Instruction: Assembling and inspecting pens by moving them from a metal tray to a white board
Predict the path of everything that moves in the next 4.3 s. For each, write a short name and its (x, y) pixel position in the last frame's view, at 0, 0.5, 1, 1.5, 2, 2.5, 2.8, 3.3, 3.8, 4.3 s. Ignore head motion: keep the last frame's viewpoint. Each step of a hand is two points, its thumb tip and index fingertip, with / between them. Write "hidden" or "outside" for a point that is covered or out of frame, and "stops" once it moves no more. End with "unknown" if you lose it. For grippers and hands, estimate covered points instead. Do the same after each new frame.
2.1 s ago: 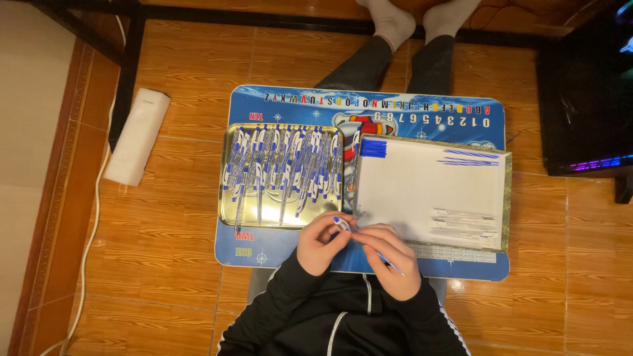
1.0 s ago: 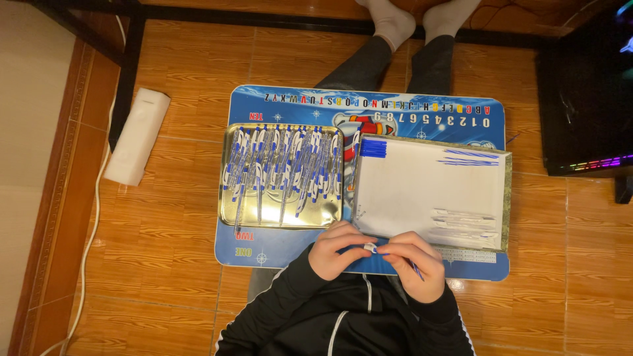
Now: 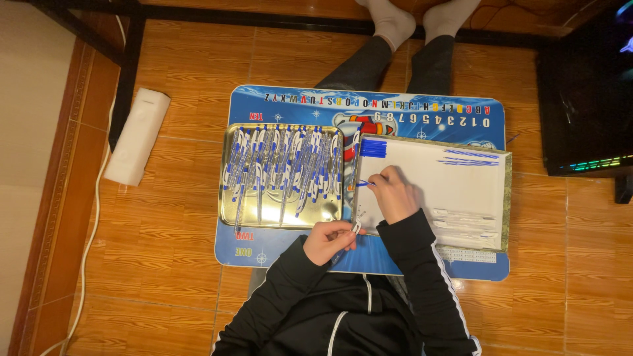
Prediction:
clear pen barrel with white clip: (350, 240) (351, 242) (354, 233) (377, 226) (447, 207) (464, 219) stops
blue pen plunger: (364, 184) (372, 162) stops
thin blue ink refill: (375, 193) (371, 185) (393, 247) (400, 236) (452, 216) (479, 228) (462, 238) (391, 243) (365, 228) (364, 228)
thin blue ink refill: hidden hidden hidden (342, 223) (341, 219) (340, 215) (345, 222) (349, 233) stops
left hand: (353, 235)/(360, 234) (351, 233)/(356, 234) (331, 213)/(337, 208) (335, 221)/(345, 222) (330, 217)/(337, 220) (329, 216)/(336, 219) (335, 220)/(341, 221) (342, 231)/(345, 233) stops
right hand: (372, 185)/(374, 183) (370, 181)/(371, 172) (371, 240)/(354, 233) (370, 231)/(369, 223) (437, 200)/(443, 201) (474, 233)/(474, 220) (443, 229)/(435, 219) (366, 234)/(362, 232) (362, 218)/(366, 214) (354, 224)/(357, 218)

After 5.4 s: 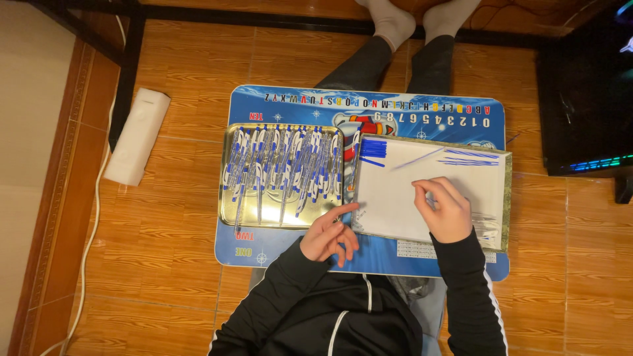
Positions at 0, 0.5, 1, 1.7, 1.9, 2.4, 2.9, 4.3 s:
thin blue ink refill: (431, 201) (393, 198) (405, 203) (393, 191) (451, 189) (391, 203) (435, 200) (460, 213)
left hand: (341, 223)/(356, 207) (339, 221)/(356, 210) (340, 223)/(356, 220) (339, 224)/(353, 224) (339, 224)/(353, 224) (342, 226)/(347, 218) (339, 221)/(350, 210) (287, 202)/(284, 192)
right hand: (417, 187)/(410, 186) (392, 202)/(391, 182) (403, 205)/(400, 190) (393, 198)/(392, 187) (443, 190)/(448, 185) (385, 204)/(383, 198) (426, 198)/(421, 192) (444, 209)/(439, 199)

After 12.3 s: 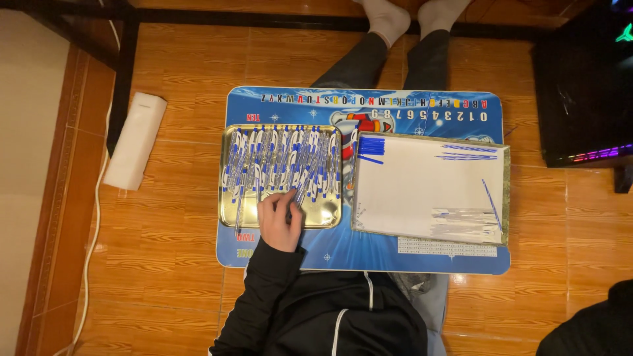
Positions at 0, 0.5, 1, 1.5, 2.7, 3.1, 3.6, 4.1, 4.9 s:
clear pen barrel with white clip: hidden hidden hidden hidden (303, 211) (304, 213) (303, 216) (353, 222) (344, 224)
blue pen plunger: hidden hidden hidden hidden (317, 201) (317, 202) (317, 208) (342, 212) (326, 216)
thin blue ink refill: hidden hidden hidden (465, 158) (465, 158) (460, 168) (489, 164) (400, 253) (381, 264)
left hand: (295, 202)/(295, 192) (297, 202)/(297, 192) (298, 205)/(295, 190) (298, 197)/(290, 194) (307, 210)/(304, 199) (306, 212)/(305, 203) (309, 217)/(307, 208) (354, 228)/(354, 217) (340, 229)/(340, 221)

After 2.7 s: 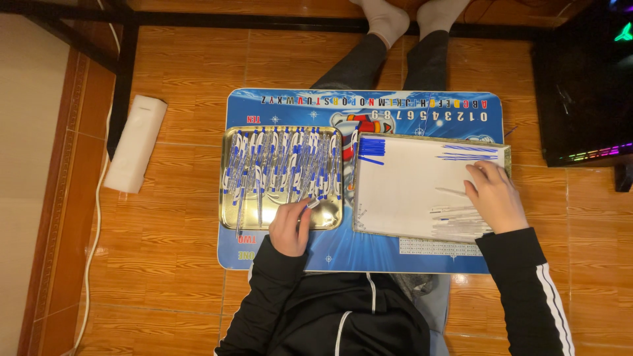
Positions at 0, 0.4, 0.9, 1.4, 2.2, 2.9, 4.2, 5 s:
clear pen barrel with white clip: (306, 211) (307, 213) (306, 216) (355, 222) (346, 224) (358, 240) (349, 233) (344, 230)
blue pen plunger: (319, 201) (319, 202) (319, 208) (343, 212) (328, 216) (370, 239) (368, 159) (373, 158)
thin blue ink refill: (467, 159) (463, 169) (492, 164) (402, 253) (382, 263) hidden hidden (405, 217)
left hand: (309, 210)/(307, 200) (309, 212)/(308, 203) (312, 217)/(309, 208) (356, 228)/(356, 217) (342, 229)/(342, 221) (358, 245)/(357, 233) (354, 235)/(355, 228) (332, 221)/(323, 205)
right hand: (469, 184)/(469, 167) (474, 175)/(471, 164) (493, 180)/(493, 174) (376, 248)/(373, 241) (356, 243)/(358, 236) (363, 245)/(360, 232) (370, 167)/(368, 163) (389, 209)/(382, 200)

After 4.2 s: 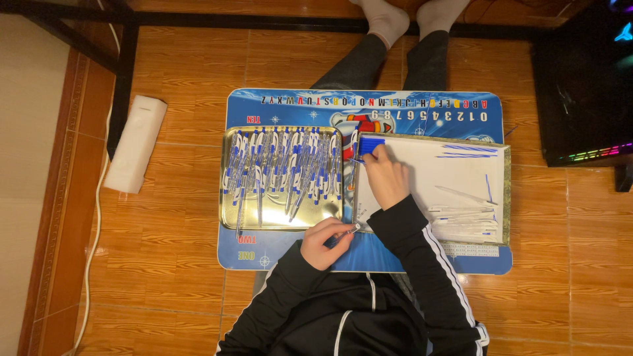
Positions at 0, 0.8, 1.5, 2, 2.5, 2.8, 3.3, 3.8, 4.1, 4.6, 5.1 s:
clear pen barrel with white clip: (348, 232) (344, 229) (403, 220) (491, 217) (467, 234) stops
thin blue ink refill: hidden (404, 216) (439, 236) (506, 229) (506, 232) (434, 245) (388, 245) (377, 222) (365, 220) (366, 228) hidden
thin blue ink refill: hidden hidden (356, 228) (360, 225) (348, 228) (368, 241) (359, 231) (351, 224) (347, 222) (348, 225) (465, 155)
left hand: (353, 234)/(354, 227) (332, 221)/(323, 204) (342, 234)/(349, 229) (339, 233)/(347, 230) (334, 234)/(340, 228) (346, 241)/(349, 237) (339, 229)/(343, 225) (336, 227)/(340, 222) (334, 225)/(337, 221) (336, 227)/(341, 222) (335, 228)/(344, 221)
right hand: (369, 167)/(367, 162) (388, 208)/(381, 199) (402, 217)/(400, 213) (495, 214)/(494, 204) (491, 225)/(499, 229) (416, 241)/(408, 223) (373, 241)/(361, 229) (373, 222)/(368, 212) (360, 225)/(361, 222) (361, 232)/(351, 224) (474, 162)/(476, 154)

